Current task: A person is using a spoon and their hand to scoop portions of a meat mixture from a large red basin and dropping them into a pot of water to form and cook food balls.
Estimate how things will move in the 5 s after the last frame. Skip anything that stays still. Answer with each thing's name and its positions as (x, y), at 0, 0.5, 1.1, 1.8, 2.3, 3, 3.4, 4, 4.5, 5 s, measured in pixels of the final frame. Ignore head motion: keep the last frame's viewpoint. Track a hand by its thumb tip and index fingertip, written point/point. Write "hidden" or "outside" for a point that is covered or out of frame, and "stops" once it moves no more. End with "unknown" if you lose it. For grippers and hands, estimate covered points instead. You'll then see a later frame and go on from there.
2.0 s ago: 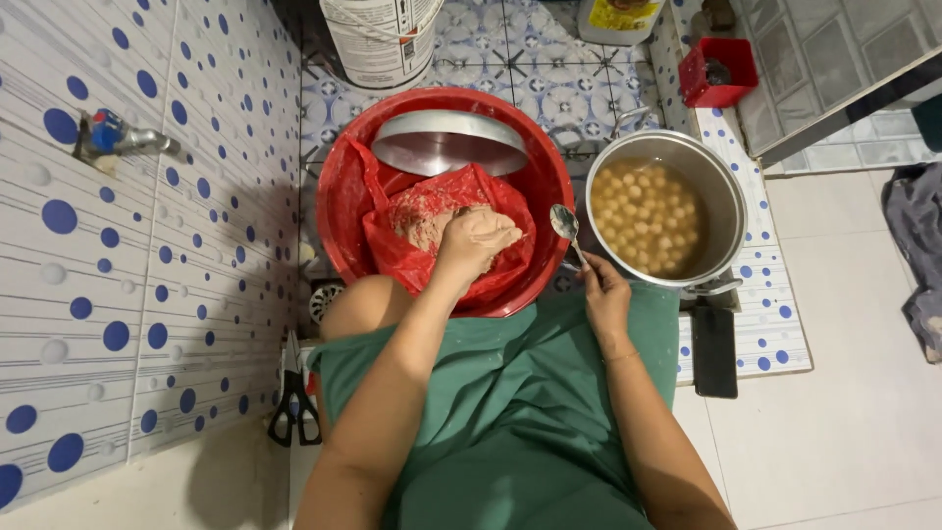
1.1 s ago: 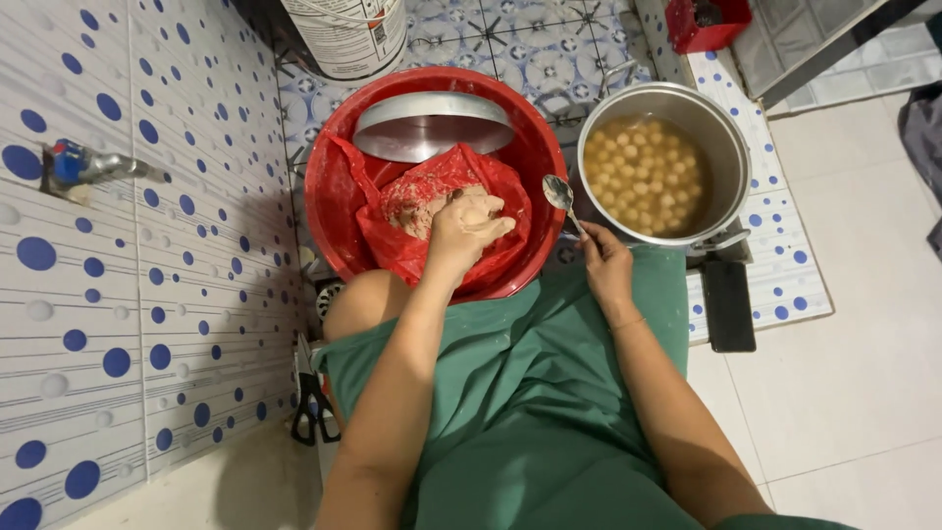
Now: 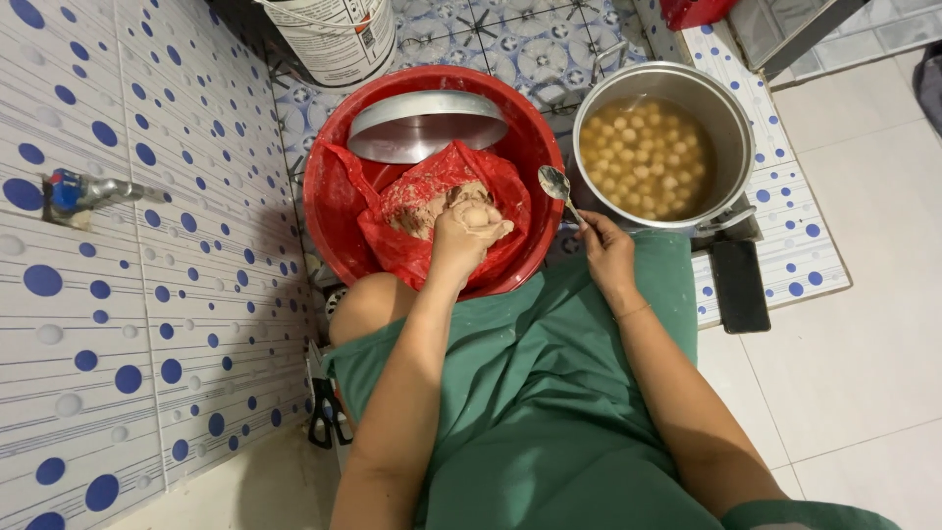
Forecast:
metal spoon: (565, 199) (583, 194) (527, 207) (502, 222) (557, 208) (715, 147) (714, 137) (644, 148) (629, 145) (582, 177)
handful of meat paste: (475, 221) (481, 220) (484, 228) (468, 223) (471, 221) (467, 224) (461, 223) (424, 218) (424, 239) (432, 252)
meatball: hidden hidden (486, 221) (476, 212) (541, 192) hidden hidden hidden hidden hidden
left hand: (510, 225)/(499, 217) (483, 195)/(497, 229) (513, 230)/(502, 229) (482, 223)/(483, 225) (482, 221)/(481, 216) (484, 229)/(478, 233) (476, 228)/(471, 233) (452, 219)/(435, 216) (450, 258)/(443, 232) (459, 270)/(446, 241)
right hand: (583, 224)/(576, 212) (600, 222)/(594, 210) (561, 239)/(548, 228) (529, 245)/(514, 234) (581, 232)/(571, 221) (726, 160)/(722, 160) (731, 150)/(728, 150) (661, 162)/(656, 158) (655, 166)/(647, 162) (603, 201)/(598, 191)

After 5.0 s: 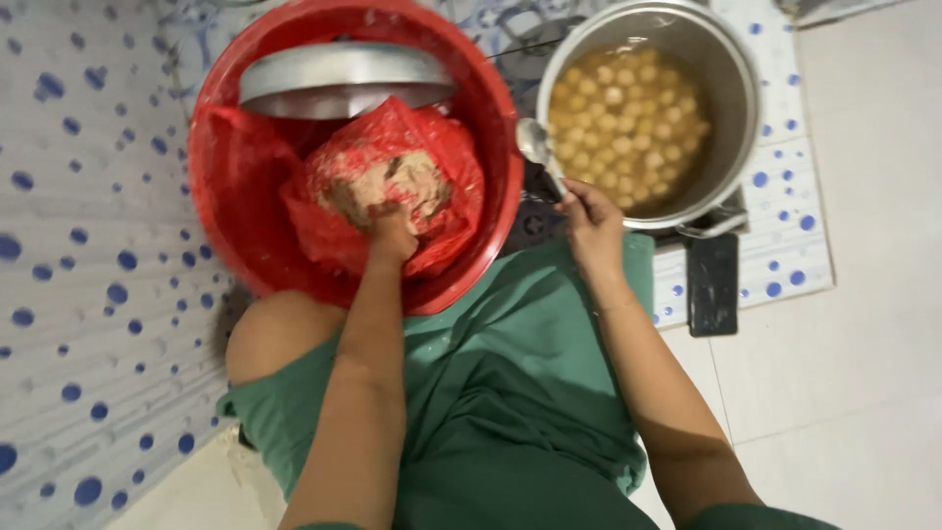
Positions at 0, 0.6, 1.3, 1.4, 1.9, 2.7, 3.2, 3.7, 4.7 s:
metal spoon: (546, 160) (558, 158) (545, 193) (544, 190) (545, 180) (546, 177) (544, 172) (545, 174) (455, 211)
handful of meat paste: (383, 215) (366, 177) (358, 215) (356, 214) (355, 226) (357, 234) (370, 218) (369, 222) (375, 231)
left hand: (414, 237)/(400, 202) (371, 130)/(381, 161) (378, 195)/(363, 190) (383, 201)/(359, 197) (358, 196)/(363, 209) (362, 193)/(377, 227) (400, 213)/(383, 205) (408, 213)/(392, 193) (413, 229)/(396, 208)
right hand: (569, 193)/(564, 180) (577, 190)/(572, 177) (562, 228)/(557, 214) (559, 224)/(553, 210) (559, 215)/(557, 201) (560, 210)/(556, 197) (558, 207)/(556, 194) (560, 208)/(556, 195) (495, 247)/(480, 234)

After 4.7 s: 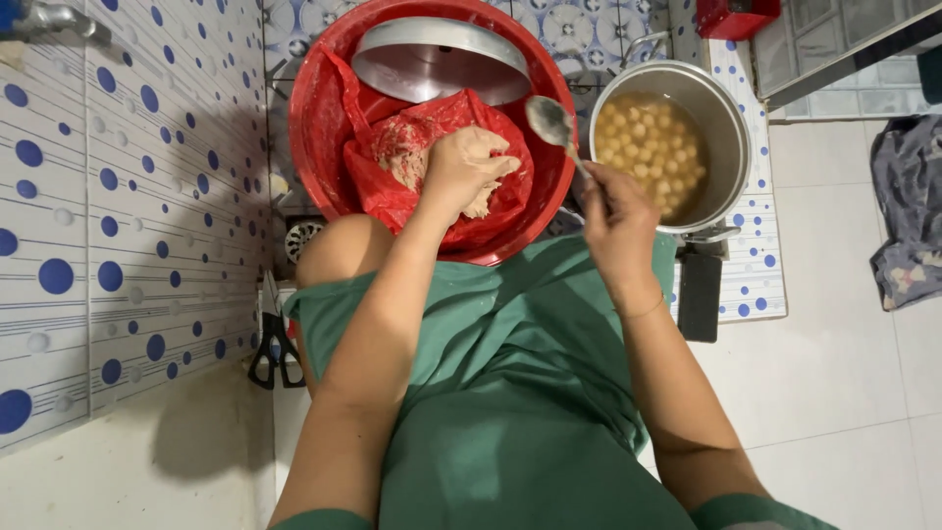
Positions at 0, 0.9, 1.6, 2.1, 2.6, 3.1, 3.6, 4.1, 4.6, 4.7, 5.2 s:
metal spoon: (567, 144) (503, 172) (633, 178) (671, 174) (514, 235) (542, 220) (573, 211) (566, 212) stops
handful of meat paste: (478, 162) (469, 172) (463, 176) (457, 178) (480, 180) (492, 175) (439, 166) (451, 170) (435, 163) (434, 158) (475, 164)
meatball: hidden (478, 155) (624, 166) hidden hidden hidden hidden hidden hidden hidden hidden
left hand: (513, 164)/(501, 146) (483, 171)/(481, 171) (472, 174)/(477, 169) (467, 175)/(467, 176) (506, 184)/(489, 164) (510, 172)/(510, 176) (464, 164)/(453, 158) (453, 125)/(470, 160) (463, 163)/(453, 153) (462, 162)/(448, 155) (506, 166)/(496, 148)
right hand: (591, 179)/(584, 165) (527, 194)/(514, 185) (651, 204)/(645, 193) (683, 196)/(681, 189) (538, 246)/(528, 240) (565, 235)/(553, 229) (580, 242)/(575, 223) (571, 241)/(567, 219) stops

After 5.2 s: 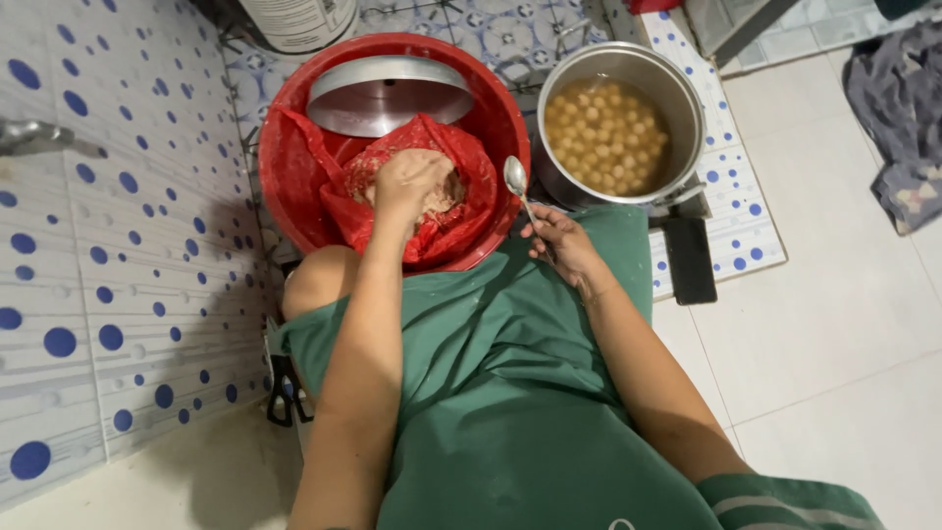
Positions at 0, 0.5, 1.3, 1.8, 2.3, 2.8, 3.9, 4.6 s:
metal spoon: (523, 196) (524, 198) (523, 195) (499, 165) (459, 158) (464, 185) (640, 149) (482, 236)
handful of meat paste: (421, 172) (415, 175) (422, 175) (435, 174) (437, 186) (440, 192) (428, 198) (452, 189)
meatball: hidden (410, 158) (418, 159) (432, 163) (431, 167) (449, 179) hidden hidden
left hand: (449, 167)/(437, 153) (452, 162)/(434, 173) (448, 168)/(439, 175) (464, 169)/(450, 159) (471, 175)/(453, 182) (450, 190)/(445, 180) (440, 199)/(443, 202) (471, 195)/(465, 169)
right hand: (534, 224)/(527, 207) (536, 224)/(528, 207) (536, 221)/(529, 207) (525, 190)/(515, 177) (491, 183)/(478, 173) (488, 203)/(475, 196) (653, 168)/(647, 159) (510, 241)/(498, 238)

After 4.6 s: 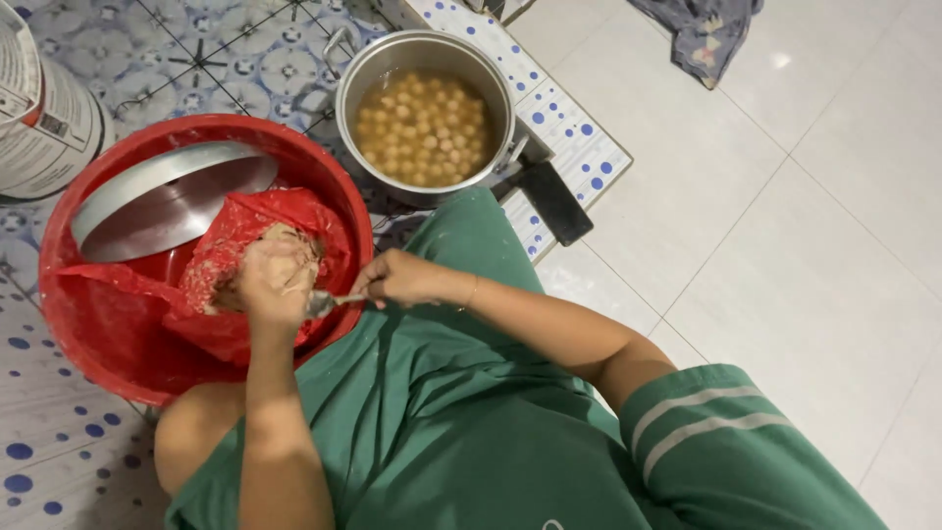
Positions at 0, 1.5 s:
metal spoon: (336, 300) (362, 208)
handful of meat paste: (286, 266) (199, 281)
left hand: (310, 261)/(287, 241) (161, 256)/(224, 273)
right hand: (366, 291)/(354, 293) (390, 221)/(378, 215)

